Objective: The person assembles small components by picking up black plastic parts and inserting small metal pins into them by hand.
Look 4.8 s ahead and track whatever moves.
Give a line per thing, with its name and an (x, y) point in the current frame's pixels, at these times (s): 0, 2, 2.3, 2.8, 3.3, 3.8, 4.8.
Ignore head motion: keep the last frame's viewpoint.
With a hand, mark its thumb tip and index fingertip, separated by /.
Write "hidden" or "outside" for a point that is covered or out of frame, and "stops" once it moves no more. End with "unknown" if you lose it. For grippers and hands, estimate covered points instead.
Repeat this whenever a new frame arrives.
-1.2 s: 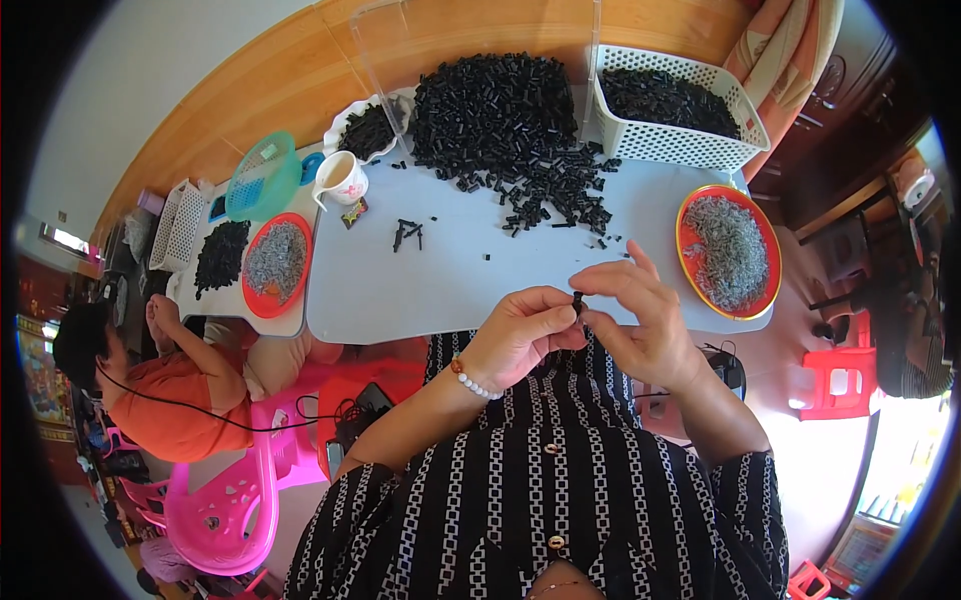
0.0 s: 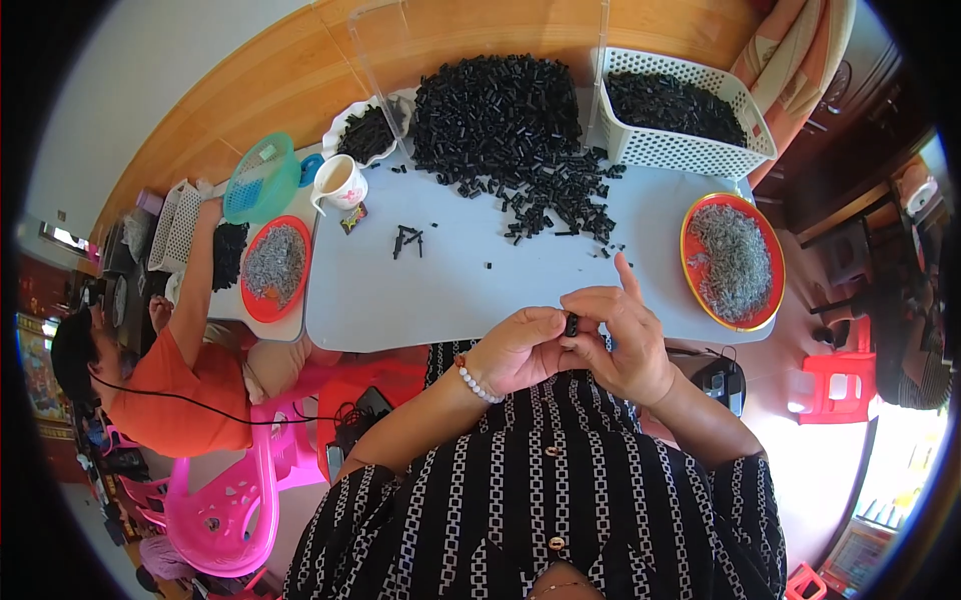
black plastic tube part: hidden (546, 277) (562, 302) (576, 319) (573, 320) (582, 324) (567, 339)
small metal pin: hidden hidden hidden hidden (717, 246) (594, 327) hidden
left hand: (554, 314)/(582, 323) (538, 282)/(548, 270) (557, 308)/(568, 297) (570, 328)/(581, 313) (562, 324)/(584, 313) (559, 321)/(578, 313) (551, 337)/(567, 329)
right hand: (575, 335)/(573, 313) (701, 264)/(699, 264) (704, 258)/(706, 255) (700, 265)/(700, 262) (717, 254)/(716, 246) (600, 331)/(607, 323) (582, 311)/(575, 289)

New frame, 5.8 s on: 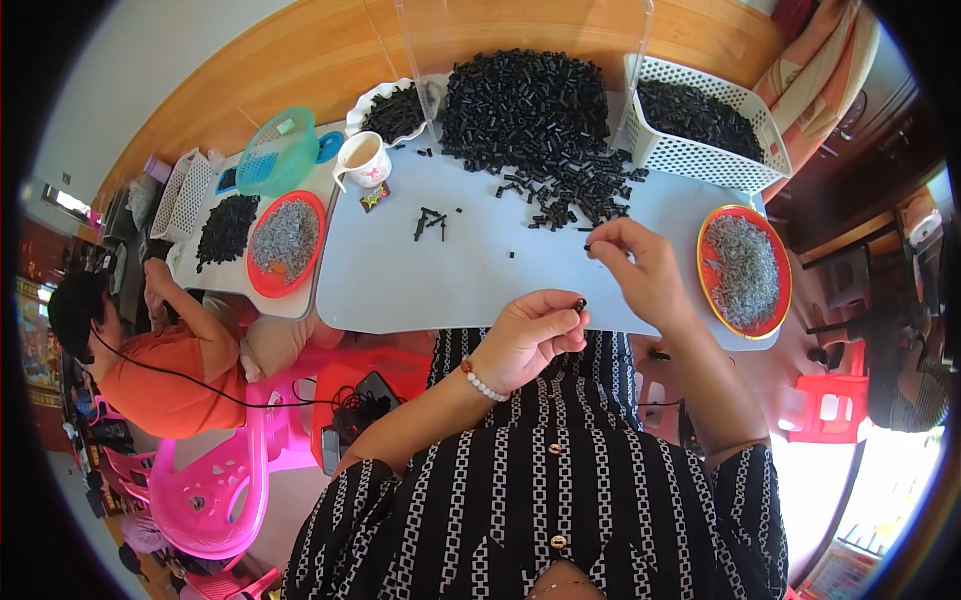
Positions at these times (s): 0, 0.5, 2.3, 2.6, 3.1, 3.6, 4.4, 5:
black plastic tube part: (580, 304) (597, 311) (600, 309) (601, 321) (605, 333) (690, 165) hidden hidden
small black plastic cap: (587, 247) (607, 306) (606, 299) (607, 308) hidden hidden hidden hidden
black plastic tube part: hidden hidden hidden hidden hidden hidden (503, 194) (597, 297)
left hand: (563, 311)/(578, 299) (579, 314)/(594, 305) (582, 312)/(598, 305) (586, 314)/(603, 313) (589, 325)/(607, 332) (542, 263)/(545, 250) (502, 198)/(500, 192) (591, 308)/(598, 290)
right hand: (597, 249)/(595, 244) (619, 300)/(615, 302) (613, 316)/(614, 297) (605, 329)/(609, 299) (601, 335)/(603, 314) (695, 177)/(693, 156) (711, 259)/(711, 253) (701, 268)/(702, 260)

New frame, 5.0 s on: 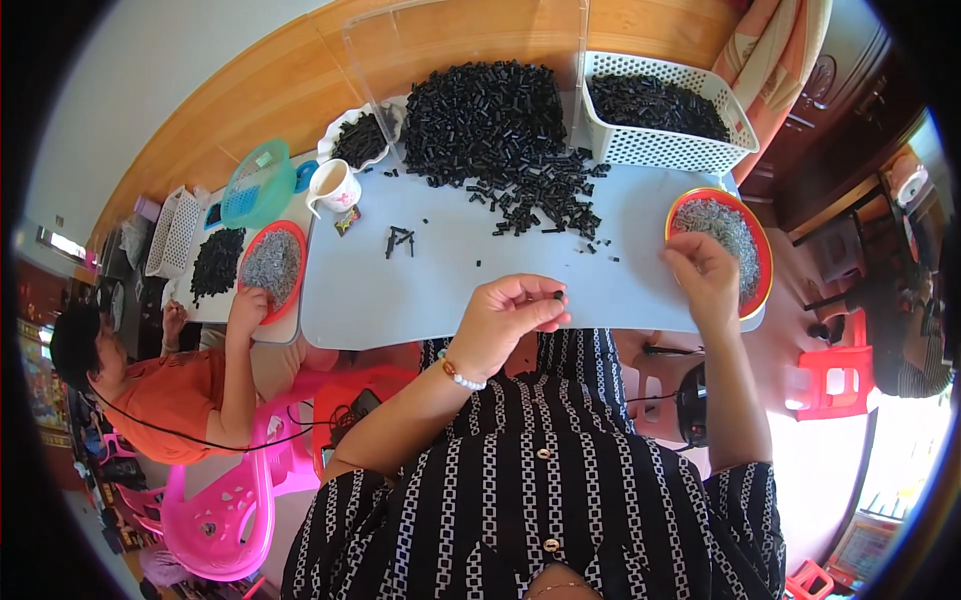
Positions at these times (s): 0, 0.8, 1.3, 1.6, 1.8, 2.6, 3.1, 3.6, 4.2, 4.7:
black plastic tube part: (559, 295) (565, 313) (566, 327) (565, 326) (561, 323) (559, 307) (567, 315) (564, 319) stops
small metal pin: (664, 252) (568, 306) hidden hidden hidden hidden hidden hidden hidden hidden
small black plastic cap: hidden hidden hidden hidden hidden (582, 272) (574, 303) (568, 312) (565, 307) hidden
left hand: (554, 307)/(560, 289) (545, 310)/(561, 304) (551, 324)/(565, 316) (547, 328)/(565, 320) (547, 327)/(568, 318) (542, 315)/(558, 301) (548, 324)/(564, 309) (544, 325)/(558, 314) (545, 320)/(567, 312) (549, 315)/(566, 317)
right hand: (667, 255)/(668, 247) (581, 319)/(585, 318) (578, 326)/(573, 315) (596, 271)/(595, 263) (606, 236)/(607, 233) (591, 277)/(579, 267) (581, 307)/(575, 296) (587, 309)/(578, 305) (571, 328)/(565, 297) (564, 332)/(560, 303)

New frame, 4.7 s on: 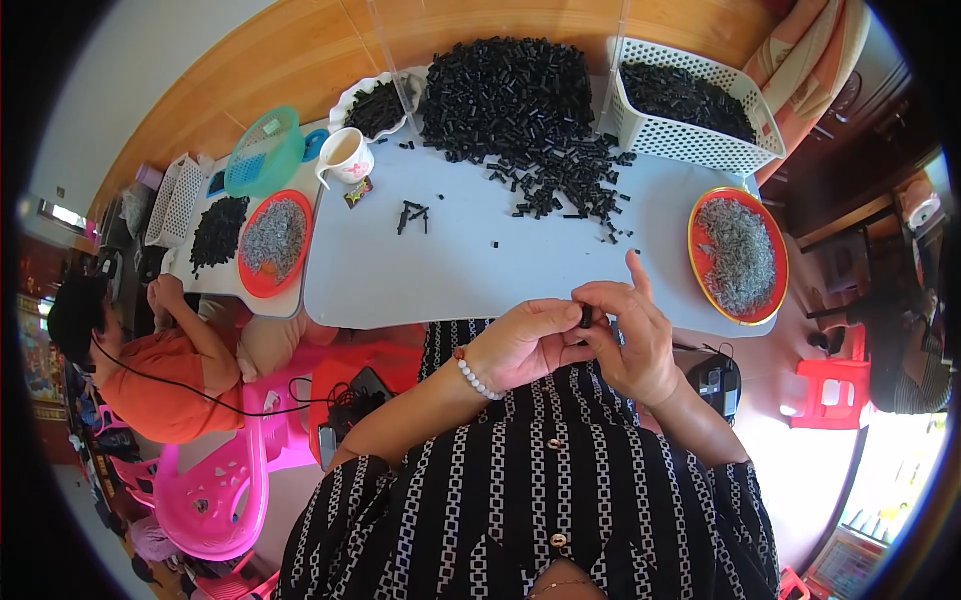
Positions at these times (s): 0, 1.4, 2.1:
left hand: (571, 306)/(588, 310) (455, 178)/(456, 171) (464, 191)/(462, 186)
right hand: (585, 326)/(585, 296) (713, 240)/(713, 239) (713, 245)/(711, 241)

